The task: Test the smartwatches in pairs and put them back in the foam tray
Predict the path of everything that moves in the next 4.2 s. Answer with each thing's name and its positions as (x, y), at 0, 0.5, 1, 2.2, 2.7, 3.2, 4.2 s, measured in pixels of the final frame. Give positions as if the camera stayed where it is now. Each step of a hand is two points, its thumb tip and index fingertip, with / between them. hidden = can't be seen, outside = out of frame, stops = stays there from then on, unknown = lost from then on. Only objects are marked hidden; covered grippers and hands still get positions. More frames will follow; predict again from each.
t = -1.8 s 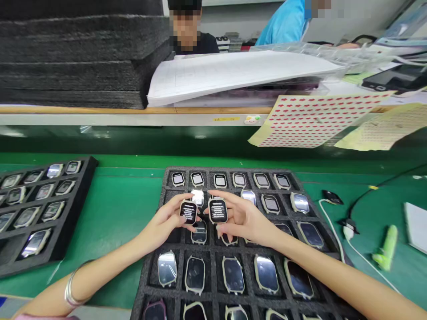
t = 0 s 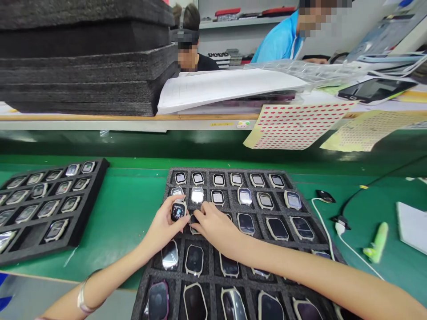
silver square smartwatch: (178, 212) (188, 205) (193, 213) (191, 220) (191, 219) (189, 218) (197, 216)
silver square smartwatch: (195, 221) (216, 210) (217, 208) (217, 215) stops
left hand: (191, 213)/(185, 195) (201, 206)/(194, 194) (205, 215)/(202, 201) (198, 224)/(202, 206) (199, 222)/(202, 205) (196, 220)/(199, 201) (197, 216)/(201, 202)
right hand: (193, 224)/(196, 222) (210, 210)/(207, 209) (220, 211)/(207, 193) (219, 218)/(206, 201) (218, 219)/(206, 202) (220, 219)/(207, 202) (220, 213)/(209, 196)

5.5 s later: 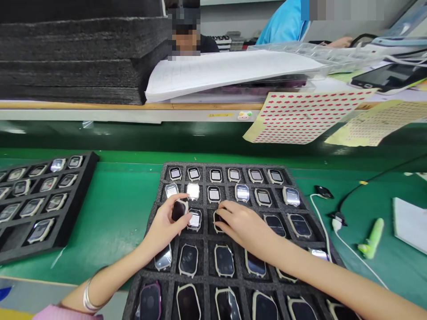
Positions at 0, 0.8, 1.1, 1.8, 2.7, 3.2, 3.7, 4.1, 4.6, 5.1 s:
silver square smartwatch: (179, 210) (202, 216) (198, 217) (198, 221) (197, 221) (194, 217) (194, 217) (194, 214) (207, 220) (206, 221)
silver square smartwatch: (221, 221) (239, 210) (233, 212) (229, 220) (233, 221) (233, 219) (234, 218) (231, 219) stops
left hand: (192, 213)/(190, 196) (209, 219)/(209, 197) (207, 221)/(205, 199) (207, 225)/(206, 202) (203, 225)/(206, 211) (199, 219)/(202, 203) (200, 220)/(203, 201) (203, 218)/(200, 196) (205, 222)/(210, 205) (205, 223)/(211, 206)
right hand: (218, 221)/(219, 220) (232, 211)/(225, 201) (235, 215)/(222, 195) (232, 223)/(218, 204) (233, 223)/(218, 204) (233, 223)/(218, 203) (233, 221)/(219, 202) (233, 219)/(219, 199) (233, 221)/(219, 200) (230, 220)/(219, 203)

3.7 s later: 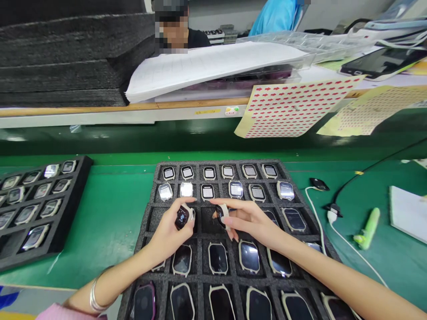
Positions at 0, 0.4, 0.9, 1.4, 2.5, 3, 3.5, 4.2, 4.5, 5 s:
silver square smartwatch: (184, 216) (183, 213) (196, 218) (196, 219) (173, 207) (163, 209) stops
silver square smartwatch: (222, 215) (219, 216) (221, 216) (221, 218) (208, 208) (208, 208) (208, 208) (208, 208) hidden hidden
silver square smartwatch: hidden hidden hidden hidden (231, 208) (231, 208) (231, 208) (241, 208) (251, 205) (246, 200)
silver square smartwatch: (269, 218) (269, 218) (269, 218) (269, 218) (269, 218) (269, 218) (269, 218) (291, 199) (319, 189) (297, 193)
left hand: (191, 218)/(193, 199) (194, 216)/(191, 195) (195, 220)/(201, 203) (195, 221)/(202, 204) (178, 205)/(180, 194) (168, 215)/(169, 196) (173, 213)/(166, 193) (239, 205)/(240, 204) (246, 198)/(244, 201) (246, 206)/(241, 195)
right hand: (221, 218)/(209, 200) (221, 216)/(209, 197) (222, 218)/(210, 197) (219, 217)/(209, 201) (234, 308)/(229, 297) unknown

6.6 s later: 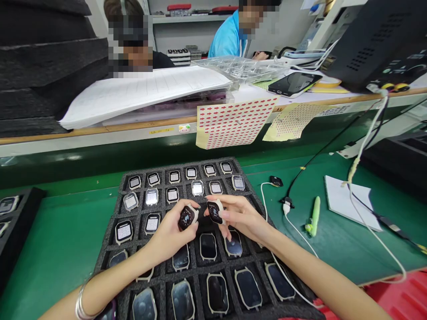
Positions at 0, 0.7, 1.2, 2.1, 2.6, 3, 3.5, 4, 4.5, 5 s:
silver square smartwatch: (187, 217) (186, 214) (188, 210) (191, 212) (192, 213) (192, 215) (196, 214) (181, 210) stops
silver square smartwatch: (215, 212) (216, 210) (214, 210) (220, 208) (220, 208) (224, 208) (207, 203) stops
silver square smartwatch: (244, 205) (244, 205) (244, 205) (244, 205) (244, 205) (244, 205) (244, 205) (258, 195) (280, 205) (275, 209)
silver square smartwatch: (262, 236) (262, 236) (262, 236) (262, 236) (262, 236) (262, 236) (262, 236) (262, 236) (262, 236) (252, 236)
left hand: (196, 222)/(199, 206) (194, 219)/(197, 203) (199, 221)/(195, 197) (193, 213)/(196, 197) (196, 213)/(196, 200) (197, 211)/(197, 203) (204, 222)/(200, 200) (240, 238)/(239, 231) (272, 241)/(266, 231) (269, 237)/(258, 228)
right hand: (220, 214)/(206, 196) (219, 213)/(207, 195) (220, 210)/(205, 191) (219, 208)/(210, 188) (219, 221)/(209, 196) (230, 209)/(228, 199) (240, 205)/(240, 194) (256, 190)/(254, 188) (277, 204)/(273, 199) (272, 204)/(270, 200)

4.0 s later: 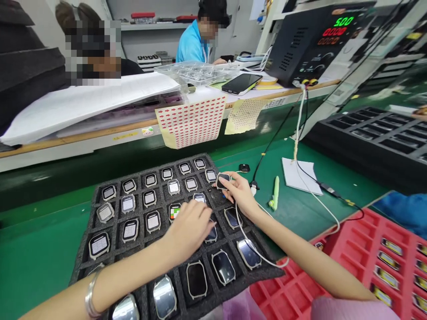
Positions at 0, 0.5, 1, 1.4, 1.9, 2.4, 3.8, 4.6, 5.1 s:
silver square smartwatch: (224, 180) (243, 187) (240, 191) (224, 173) (199, 177) (199, 196) (197, 195) (199, 194) (204, 191)
silver square smartwatch: (233, 218) (233, 218) (221, 217) (199, 216) (187, 214) (184, 218) (184, 216) (181, 212) (185, 210)
left hand: (212, 221)/(211, 215) (240, 219)/(235, 211) (232, 214)/(226, 209) (205, 206)/(206, 203) (195, 218)/(193, 200) (190, 218)/(192, 203) (189, 217)/(192, 203) (189, 214)/(187, 195) (185, 212)/(187, 197)
right hand: (221, 176)/(221, 176) (240, 186)/(239, 182) (237, 187)/(236, 184) (222, 168)/(221, 167) (203, 178)/(197, 166) (205, 193)/(191, 184) (202, 194)/(191, 185) (203, 191)/(191, 183) (207, 186)/(196, 181)

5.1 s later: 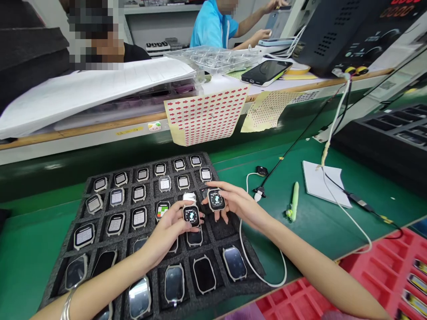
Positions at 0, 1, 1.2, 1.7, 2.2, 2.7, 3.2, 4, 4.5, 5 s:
silver square smartwatch: (216, 199) (213, 199) (211, 196) (207, 194) stops
silver square smartwatch: (191, 215) (185, 212) (178, 219) (165, 233) (161, 227) (163, 232) (162, 234) (161, 232) (159, 231) (156, 228)
silver square smartwatch: (194, 235) (194, 235) (194, 235) (193, 231) (189, 211) (190, 218) stops
left hand: (193, 221)/(195, 203) (189, 217)/(189, 199) (183, 224)/(183, 204) (174, 238)/(176, 219) (168, 230)/(171, 210) (172, 235)/(175, 212) (169, 237)/(175, 219) (168, 237)/(174, 218) (166, 234)/(171, 216) (166, 230)/(169, 209)
right hand: (218, 192)/(206, 185) (212, 208)/(205, 191) (213, 204)/(205, 187) (188, 236)/(188, 224) (188, 212)/(178, 195) (193, 221)/(179, 205) stops

